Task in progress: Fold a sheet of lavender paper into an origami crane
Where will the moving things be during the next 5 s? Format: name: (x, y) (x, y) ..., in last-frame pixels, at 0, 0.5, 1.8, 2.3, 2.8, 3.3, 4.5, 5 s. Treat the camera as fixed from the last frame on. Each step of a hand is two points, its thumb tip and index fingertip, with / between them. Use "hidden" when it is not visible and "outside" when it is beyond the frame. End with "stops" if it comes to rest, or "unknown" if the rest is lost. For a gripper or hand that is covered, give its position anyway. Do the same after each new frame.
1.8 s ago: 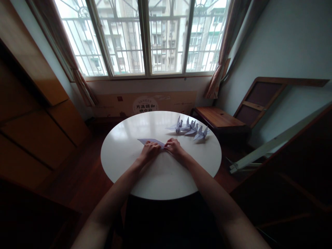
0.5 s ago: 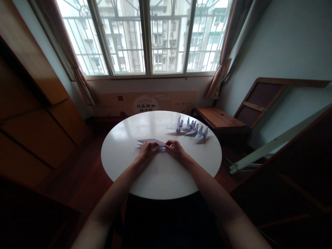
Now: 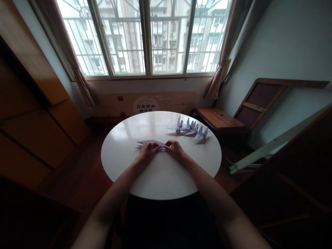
partly folded lavender paper: (153, 144) (154, 143) (161, 141) stops
left hand: (159, 147)/(159, 147) (159, 148)/(159, 147) (159, 149)/(163, 147) (155, 146)/(155, 144) (154, 144)/(153, 141) (150, 144)/(149, 144) (149, 144)/(147, 144) (159, 150)/(161, 148)
right hand: (164, 147)/(164, 147) (165, 147)/(165, 145) (167, 145)/(168, 141) stops

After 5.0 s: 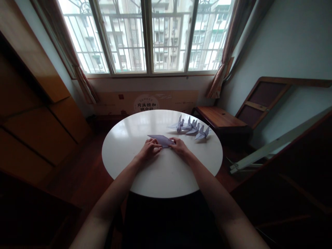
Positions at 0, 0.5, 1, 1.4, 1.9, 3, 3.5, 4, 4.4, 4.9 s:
left hand: (160, 148)/(162, 147) (161, 149)/(159, 149) (154, 144)/(156, 146) (156, 145)/(155, 146) (158, 148)/(159, 147) (159, 149)/(162, 145) (160, 150)/(162, 145) (161, 150)/(163, 145) (153, 144)/(152, 144) (151, 140)/(152, 138)
right hand: (169, 146)/(168, 141) (167, 139)/(168, 134) (162, 147)/(161, 145) (162, 149)/(161, 147) (175, 138)/(171, 134) (167, 145)/(167, 143) (167, 143)/(166, 142) (165, 145)/(165, 143) stops

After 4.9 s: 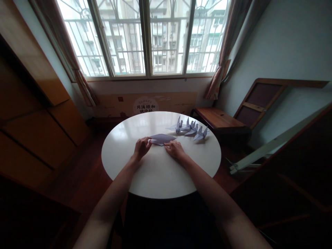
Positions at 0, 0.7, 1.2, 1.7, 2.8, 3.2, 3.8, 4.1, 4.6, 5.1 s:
left hand: (150, 141)/(151, 139) (159, 149)/(160, 147) (159, 149)/(160, 147) (159, 149)/(160, 147) (142, 138)/(142, 140) (163, 151)/(163, 145) (158, 150)/(160, 148) stops
right hand: (165, 147)/(164, 144) (170, 143)/(170, 141) (171, 142)/(172, 141) (164, 145)/(162, 144) (169, 143)/(171, 141) (167, 143)/(167, 145) (167, 143)/(163, 140) (166, 145)/(163, 140) (165, 148)/(164, 146) (163, 149)/(163, 149)

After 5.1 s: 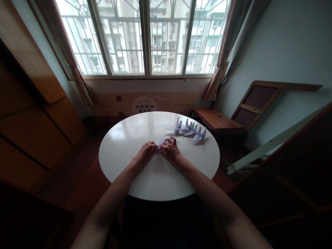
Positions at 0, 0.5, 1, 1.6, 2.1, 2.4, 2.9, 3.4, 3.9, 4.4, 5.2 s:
left hand: (155, 149)/(158, 150) (156, 149)/(155, 151) (154, 147)/(154, 146) (153, 146)/(154, 146) (153, 148)/(154, 149) (150, 148)/(154, 149) (150, 149)/(154, 150) (148, 148)/(152, 151) (147, 147)/(151, 149) (155, 149)/(159, 147) (153, 148)/(155, 147)
right hand: (161, 149)/(161, 150) (160, 148)/(160, 150) (160, 149)/(157, 146) (157, 153)/(155, 146) (159, 150)/(158, 148) (160, 149)/(159, 148) (157, 154)/(154, 149) (157, 151)/(156, 148) (162, 147)/(163, 148) (156, 153)/(155, 150) (171, 140)/(172, 143)

